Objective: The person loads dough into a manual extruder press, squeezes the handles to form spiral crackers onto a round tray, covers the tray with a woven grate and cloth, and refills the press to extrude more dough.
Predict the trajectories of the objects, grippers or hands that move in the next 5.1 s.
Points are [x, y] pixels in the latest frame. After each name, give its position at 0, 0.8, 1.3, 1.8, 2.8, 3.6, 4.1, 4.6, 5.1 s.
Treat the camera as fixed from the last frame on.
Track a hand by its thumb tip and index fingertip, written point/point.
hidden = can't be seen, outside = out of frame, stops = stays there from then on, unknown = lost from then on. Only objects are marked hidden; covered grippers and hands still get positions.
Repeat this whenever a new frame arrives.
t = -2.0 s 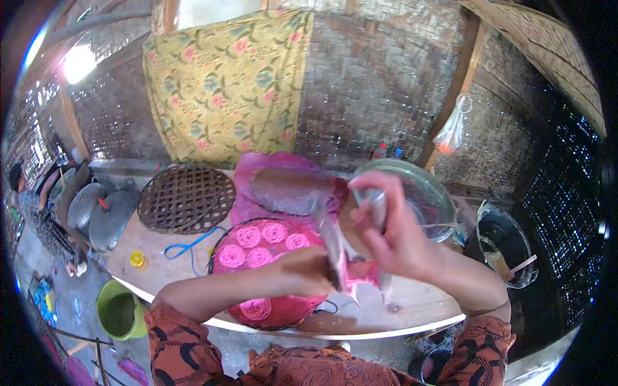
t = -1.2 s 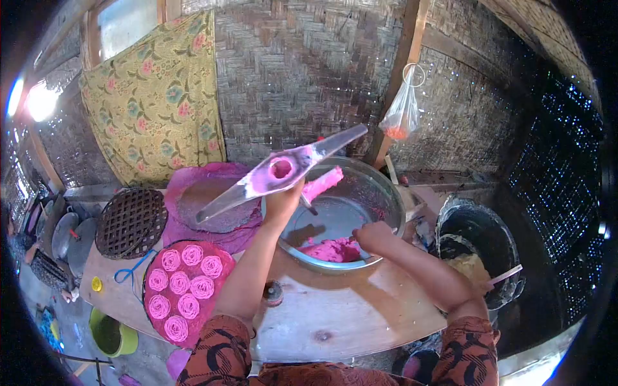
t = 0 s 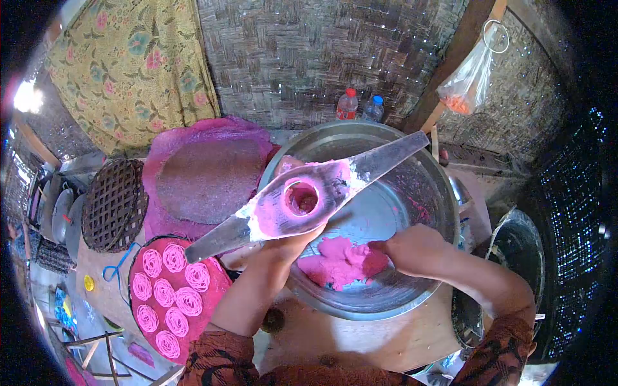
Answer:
wooden press half with brass barrel: [301, 198] [308, 178] outside [60, 312] [76, 338] [63, 326] hidden [140, 379] [192, 380]
wooden press plunger: hidden hidden hidden hidden [65, 343] [68, 349] [68, 340] [68, 327] [70, 306]
dough-covered spatula: [365, 253] [482, 316] hidden hidden hidden hidden [283, 316] [390, 298] [390, 298]
left hand: [339, 190]/[331, 171] [372, 183]/[365, 146] unknown
right hand: [387, 264]/[381, 252] [523, 336]/[516, 316] unknown

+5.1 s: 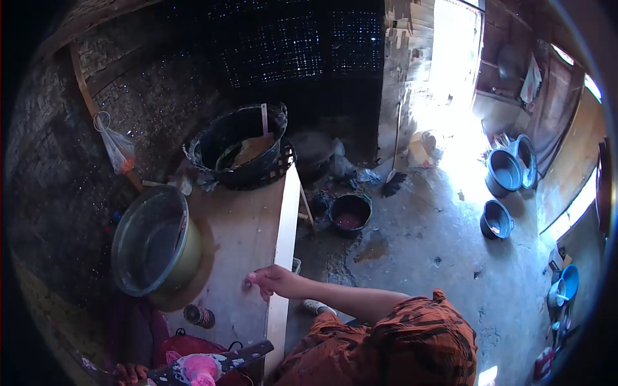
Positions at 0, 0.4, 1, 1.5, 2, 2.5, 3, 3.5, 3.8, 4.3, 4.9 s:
wooden press half with brass barrel: [198, 369] [212, 368] outside outside outside outside outside outside outside hidden hidden
wooden press plunger: [97, 370] [101, 364] outside outside outside [175, 374] outside [181, 383] outside outside outside
left hand: [130, 382]/[117, 375] [141, 385]/[133, 367] outside outside unknown
right hand: [250, 281]/[259, 291] [212, 335]/[218, 370] outside/[149, 363] outside [207, 379]/outside [186, 379]/[213, 376] outside/[212, 382] [201, 382]/[218, 375] [179, 378]/[204, 378] [210, 374]/[205, 380] [207, 378]/[201, 384]

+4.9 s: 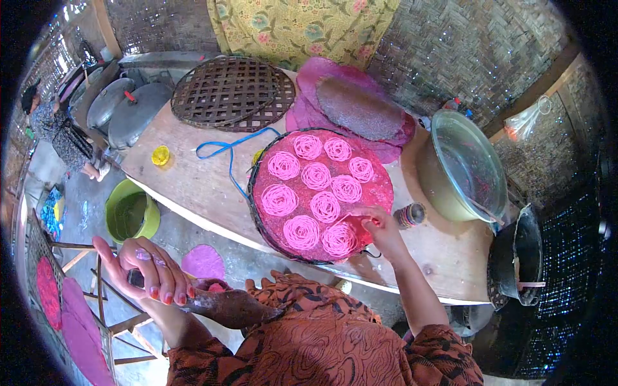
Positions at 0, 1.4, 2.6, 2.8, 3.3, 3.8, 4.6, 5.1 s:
wooden press half with brass barrel: [212, 288] [387, 190] [397, 176] [401, 170] [405, 165] [392, 169] [163, 152] [152, 153]
wooden press plunger: [230, 308] [402, 178] [412, 163] [413, 162] [416, 155] [401, 161] [177, 146] [165, 143]
small dark spacer cup: [415, 213] [415, 213] [415, 213] [415, 213] [415, 213] [418, 213] [421, 212] [378, 194]
small blue spacer cup: hidden hidden hidden hidden hidden hidden [412, 215] [372, 196]
left hand: [91, 236]/[149, 292] [342, 109]/[359, 117] [350, 84]/[371, 98] [349, 97]/[368, 106] [349, 85]/[367, 95] [343, 94]/[356, 107] [111, 80]/[138, 100] [110, 80]/[131, 96]
right hand: [363, 224]/[354, 214] [428, 205]/[415, 231] [438, 188]/[420, 212] [437, 179]/[428, 208] [439, 176]/[435, 205] [423, 182]/[421, 207] [430, 212]/[429, 212] [386, 188]/[388, 181]

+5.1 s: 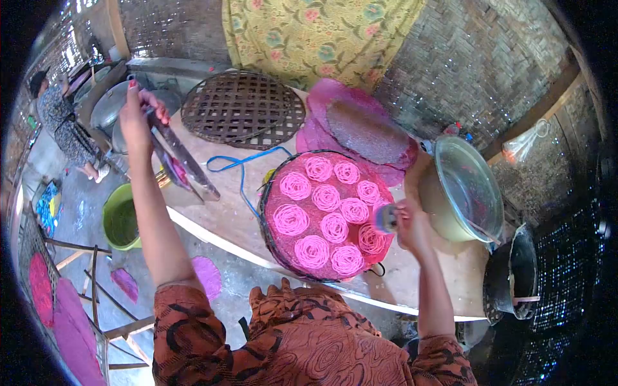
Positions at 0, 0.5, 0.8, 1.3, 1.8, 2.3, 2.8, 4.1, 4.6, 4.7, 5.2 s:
wooden press half with brass barrel: [172, 166] [169, 175] [163, 172] [155, 174] [154, 176] [165, 174] [169, 177] [168, 174] [156, 177] [157, 174] [163, 169]
wooden press plunger: [185, 157] [181, 155] [175, 154] [167, 159] [165, 159] [177, 156] [177, 166] [182, 164] [171, 168] [172, 166] [179, 161]
small dark spacer cup: [388, 218] [274, 243] [268, 241] [269, 240] [293, 174] [293, 156] [392, 171] [390, 188] stops
small blue spacer cup: [381, 219] hidden hidden hidden [300, 178] [293, 161] stops
left hand: [131, 84]/[153, 105] [139, 85]/[160, 107] [130, 90]/[149, 108] [116, 99]/[136, 115] [111, 104]/[131, 120] [137, 93]/[153, 111] [114, 106]/[130, 120] [123, 109]/[141, 126] [115, 126]/[138, 145] [116, 124]/[139, 143] [127, 113]/[146, 133]
right hand: [395, 212]/[396, 205] [294, 233]/[291, 226] [290, 230]/[288, 224] [291, 229]/[289, 224] [313, 168]/[313, 166] [309, 152]/[311, 147] [398, 168]/[397, 167] [284, 117]/[281, 119] [285, 121]/[290, 122] [292, 126]/[299, 120] [290, 112]/[291, 114]

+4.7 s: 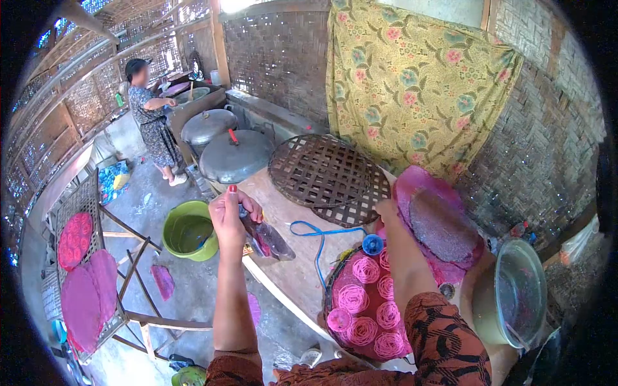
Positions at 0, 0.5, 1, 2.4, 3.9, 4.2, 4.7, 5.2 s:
wooden press half with brass barrel: [257, 241] [262, 237] [257, 244] [267, 256] [273, 242] stops
round woven bamboo grate: [332, 181] [335, 180] [444, 168] [386, 295] [396, 303] [395, 303] [387, 299] [387, 297]
small green spacer cup: [453, 335] [453, 335] [453, 335] [453, 335] [421, 363] [417, 355] [411, 358] [411, 358]
left hand: [228, 186]/[246, 208] [239, 178]/[254, 202] [227, 183]/[242, 204] [226, 186]/[238, 204] [376, 364]/[381, 360] [375, 366]/[378, 362] [367, 366]/[368, 360] [366, 366]/[370, 360]
right hand: [375, 207]/[383, 203] [378, 197]/[378, 198] [485, 155]/[486, 147] [445, 330]/[447, 324] [432, 361]/[431, 360] [426, 355]/[425, 354] stops

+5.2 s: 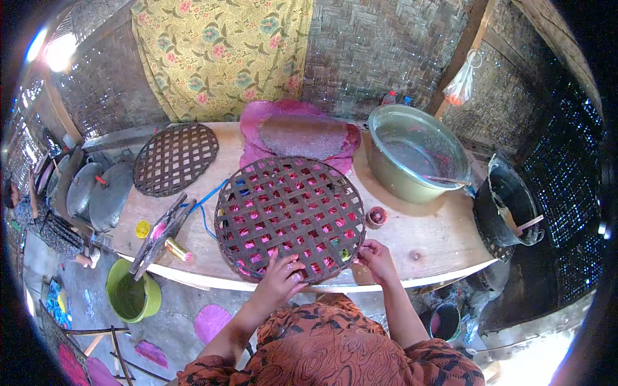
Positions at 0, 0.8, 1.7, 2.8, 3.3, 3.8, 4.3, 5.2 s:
brownish-pink mesh cloth: [305, 136] [305, 136] [300, 90] [356, 124] hidden hidden hidden hidden
round pink mesh cloth: hidden hidden [295, 126] [303, 112] [262, 126] [276, 173] [220, 79] [210, 148]
left hand: [304, 288]/[298, 280] [294, 276]/[283, 268] [291, 376]/[279, 376] [270, 361]/[263, 363] [221, 324]/[216, 329] [226, 318]/[220, 320] unknown
right hand: [361, 249]/[358, 246] [363, 169]/[364, 171] [327, 95]/[328, 94] [329, 121]/[329, 120] [292, 161]/[287, 143] [306, 168]/[305, 160] [233, 115]/[222, 102] [340, 130]/[345, 132]

